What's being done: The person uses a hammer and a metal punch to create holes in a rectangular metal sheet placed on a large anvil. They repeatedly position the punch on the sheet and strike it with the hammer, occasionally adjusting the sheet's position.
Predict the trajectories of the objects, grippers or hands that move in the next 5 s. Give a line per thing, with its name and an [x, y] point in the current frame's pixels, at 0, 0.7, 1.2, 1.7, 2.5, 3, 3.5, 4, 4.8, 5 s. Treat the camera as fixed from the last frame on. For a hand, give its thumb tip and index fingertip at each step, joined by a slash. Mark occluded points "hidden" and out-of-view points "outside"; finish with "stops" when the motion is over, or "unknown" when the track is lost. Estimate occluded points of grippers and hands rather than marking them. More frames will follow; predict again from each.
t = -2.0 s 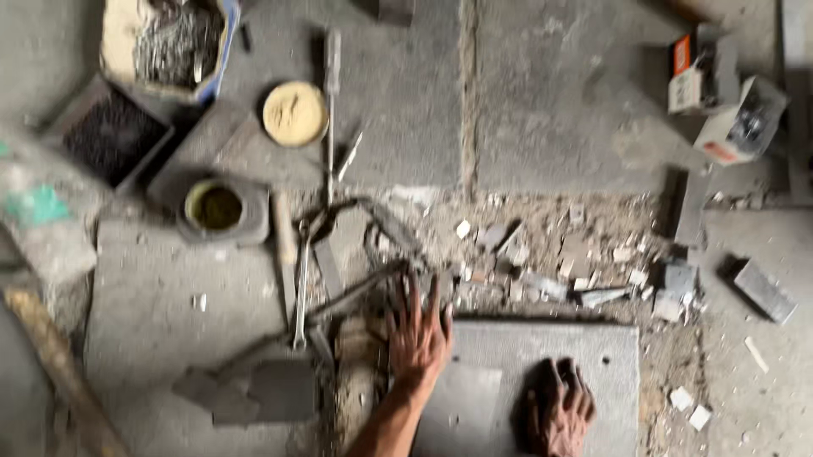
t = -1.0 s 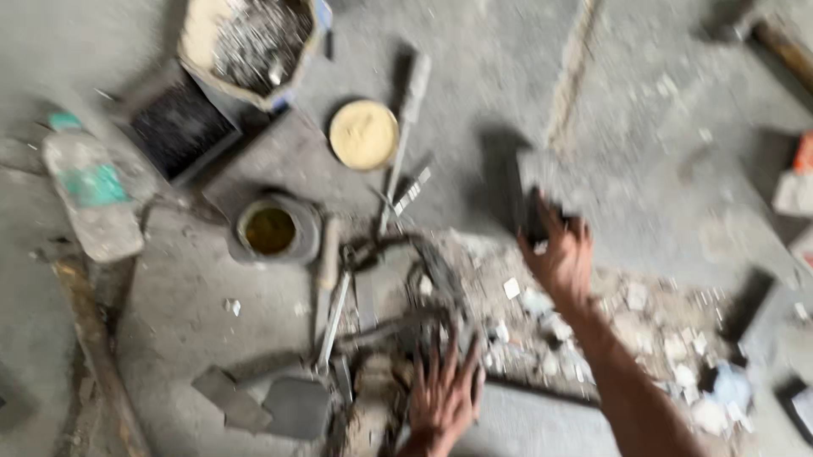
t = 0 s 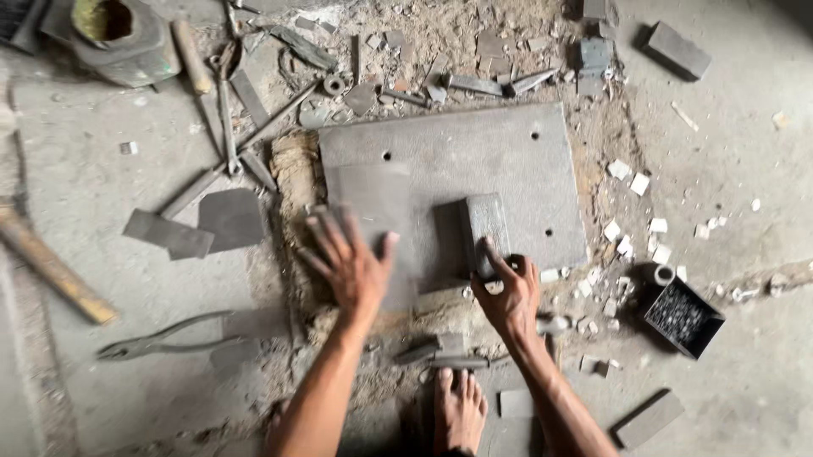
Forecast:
rectangular steel block: [486, 232] [468, 282] stops
large metal sheet with hole and slots: [376, 232] [322, 229] [406, 202] [411, 202] [408, 202] [402, 200] [390, 204] [396, 217] [409, 257] [408, 258]
ball-peen hammer with wooden handle: [554, 355] [554, 355] [550, 372] [540, 280] [521, 275] [500, 279] [512, 293] [513, 290] [512, 270] [497, 252]
left hand: [397, 234]/[341, 204] [325, 238]/[312, 233] [411, 218]/[362, 199] [412, 217]/[369, 198] [410, 218]/[362, 196] [402, 217]/[356, 193] [393, 232]/[379, 231] [419, 211]/[387, 149] [398, 233]/[367, 223] [396, 232]/[364, 224]
right hand: [477, 276]/[487, 240] [443, 287]/[451, 256] [537, 390]/[557, 362] [521, 302]/[540, 267] [519, 294]/[524, 272] [491, 296]/[498, 261] [513, 304]/[515, 272] [512, 296]/[492, 284] [497, 295]/[523, 261] [495, 290]/[511, 259]

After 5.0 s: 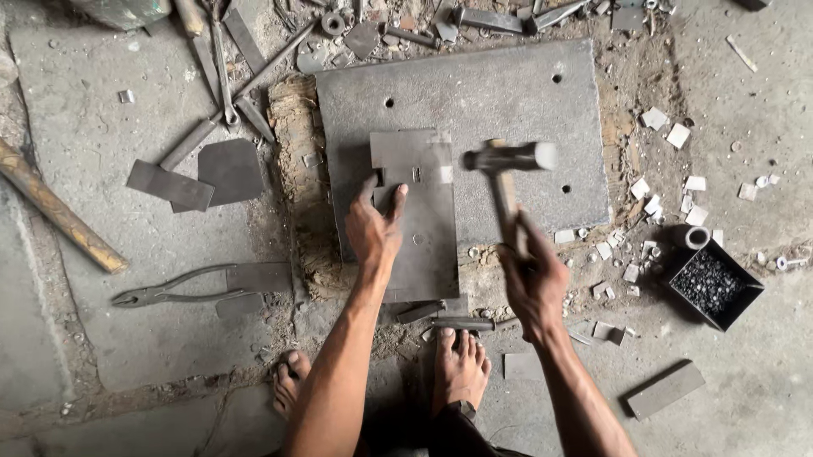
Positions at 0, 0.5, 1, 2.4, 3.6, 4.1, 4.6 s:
large metal sheet with hole and slots: [415, 216] [417, 212] [377, 161] [401, 177] [433, 226] stops
ball-peen hammer with wooden handle: [508, 208] [537, 224] [555, 227] [468, 208] [527, 219] [508, 188] [474, 200]
left hand: [404, 188]/[372, 181] [417, 193]/[364, 168] [372, 219]/[367, 175] [358, 205]/[379, 167] [431, 230]/[381, 153] [436, 225]/[374, 162] [436, 223]/[372, 159]
right hand: [506, 250]/[525, 218] [525, 247]/[552, 219] [440, 233]/[448, 203] [481, 253]/[498, 197] [522, 245]/[538, 202] [494, 214]/[498, 197] [473, 242]/[493, 200]

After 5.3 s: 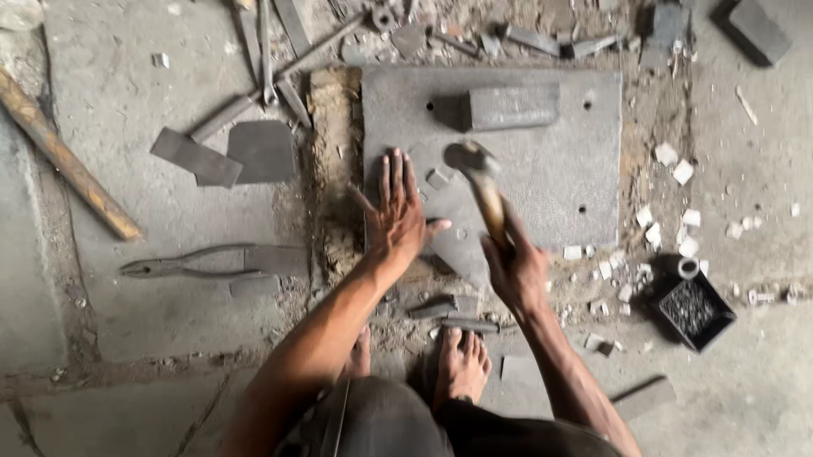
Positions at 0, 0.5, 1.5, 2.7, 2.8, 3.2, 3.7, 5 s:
large metal sheet with hole and slots: [451, 222] [455, 219] [458, 221] [455, 222] [451, 221] [451, 220] [446, 219] [386, 170]
ball-peen hammer with wooden handle: [490, 206] [510, 226] [530, 234] [503, 214] [488, 209] [478, 207] [472, 205] [548, 239]
left hand: [453, 224]/[401, 155] [455, 225]/[401, 154] [457, 227]/[402, 154] [455, 227]/[400, 155] [454, 225]/[401, 154] [452, 228]/[396, 157] [453, 225]/[398, 154] [441, 228]/[392, 136]
right hand: [487, 242]/[508, 205] [493, 232]/[517, 195] [505, 238]/[521, 217] [491, 234]/[511, 205] [485, 240]/[501, 210] [478, 235]/[494, 204] [474, 230]/[488, 200] [534, 270]/[544, 245]

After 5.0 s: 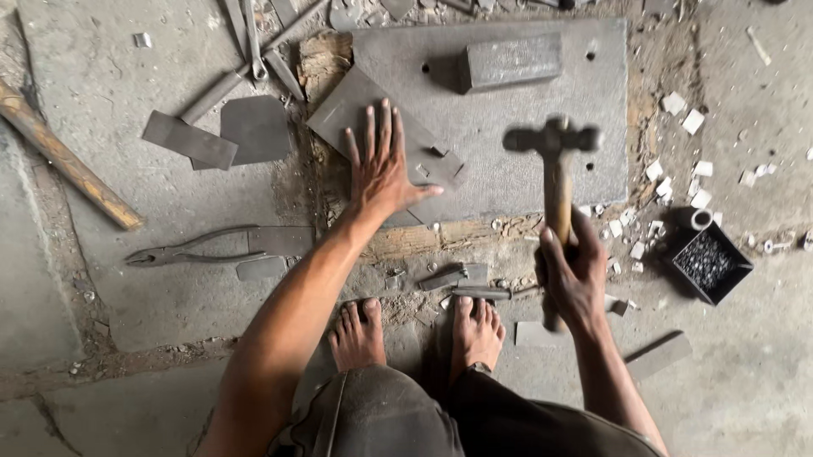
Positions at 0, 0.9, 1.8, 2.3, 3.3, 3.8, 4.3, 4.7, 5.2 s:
large metal sheet with hole and slots: [385, 142] [387, 133] [388, 138] [387, 135] [387, 134] [387, 135] [375, 185] [369, 135] [368, 136]
ball-peen hammer with wooden handle: [556, 199] [476, 174] [508, 189] [488, 177] [472, 170] [488, 175] [567, 207] [514, 222] [467, 164]
left hand: [445, 199]/[389, 107] [453, 188]/[391, 96] [451, 189]/[393, 100] [451, 190]/[391, 98] [454, 191]/[395, 101] [445, 192]/[389, 104] [373, 208]/[346, 139] [357, 182]/[389, 154] [352, 183]/[388, 158]
right hand: [543, 232]/[552, 206] [496, 218]/[506, 191] [503, 211]/[510, 177] [505, 223]/[514, 198] [480, 193]/[491, 164] [498, 200]/[506, 180] [557, 224]/[561, 225] [515, 248]/[528, 224] [471, 187]/[483, 158]

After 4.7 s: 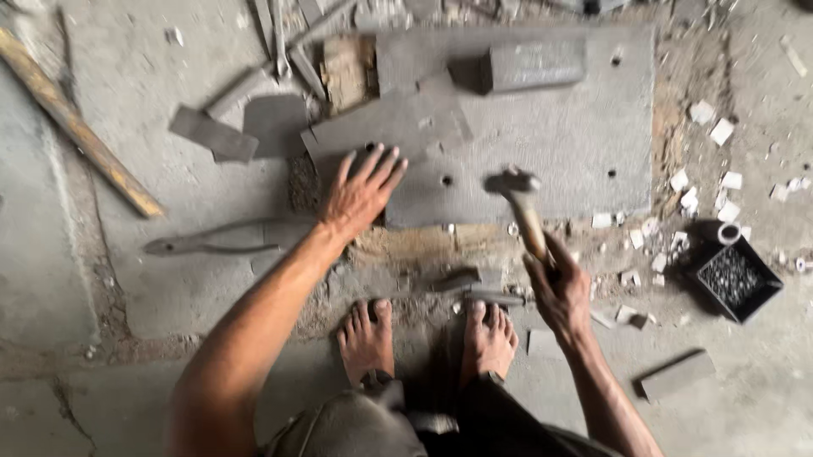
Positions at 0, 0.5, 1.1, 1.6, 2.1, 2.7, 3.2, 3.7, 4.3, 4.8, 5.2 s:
large metal sheet with hole and slots: [387, 137] [386, 139] [387, 139] [386, 137] [395, 164] [394, 165] [416, 151] [424, 143] [440, 150] [434, 124] [435, 149]
ball-peen hammer with wooden handle: [531, 228] [482, 168] [467, 166] [478, 173] [462, 135] [459, 133] [596, 164] [577, 215] [603, 214] stops
small rectangular metal strip: [287, 234] [287, 234] [287, 234] [287, 234] [287, 234] [287, 234] [287, 234] [287, 234] [287, 234] [301, 226] [364, 176]
left hand: [373, 183]/[406, 156] [368, 184]/[405, 160] [374, 186]/[406, 163] [377, 188]/[406, 164] [386, 213]/[414, 191] [383, 212]/[418, 190] [390, 197]/[370, 157] [424, 224]/[405, 154] [344, 231]/[345, 197] [303, 221]/[298, 209] [358, 181]/[354, 171]
right hand: [530, 256]/[544, 232] [488, 191]/[501, 163] [478, 198]/[486, 172] [489, 197]/[503, 169] [472, 167]/[482, 142] [473, 163]/[481, 136] [539, 171]/[549, 167] [564, 243]/[558, 254] [530, 241]/[539, 226] [448, 204]/[453, 163] [454, 237]/[456, 196]

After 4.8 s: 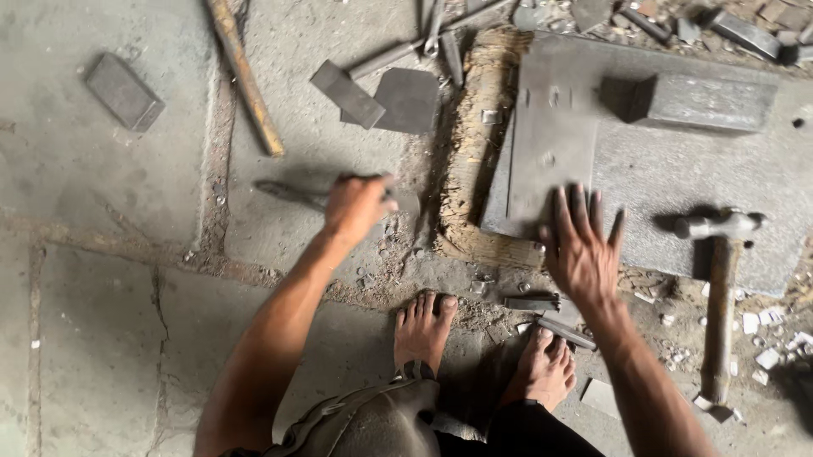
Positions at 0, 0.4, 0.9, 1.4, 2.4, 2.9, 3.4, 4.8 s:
large metal sheet with hole and slots: [554, 140] [548, 166] [542, 164] [549, 166] [558, 164] [585, 99] stops
ball-peen hammer with wooden handle: [722, 288] [722, 288] [722, 288] [722, 288] [722, 288] [722, 288] [722, 288] [576, 258]
small rectangular metal strip: [396, 203] [475, 173] [524, 190] [523, 190] [318, 153] stops
dark rectangular metal strip: [347, 94] [347, 94] [347, 94] [347, 94] [348, 91] [401, 133] [513, 179] [509, 183]
left hand: [393, 199]/[392, 186] [461, 175]/[459, 165] [508, 186]/[501, 176] [507, 192]/[504, 180] [382, 93]/[320, 91] [392, 118]/[387, 99] [497, 166]/[491, 143] [511, 179]/[476, 143]
right hand: [543, 225]/[561, 185] [538, 259]/[554, 219] [535, 261]/[563, 222] [542, 264]/[567, 221] [547, 264]/[567, 222] [570, 191]/[594, 153] [670, 338]/[688, 325] [582, 294]/[596, 265]

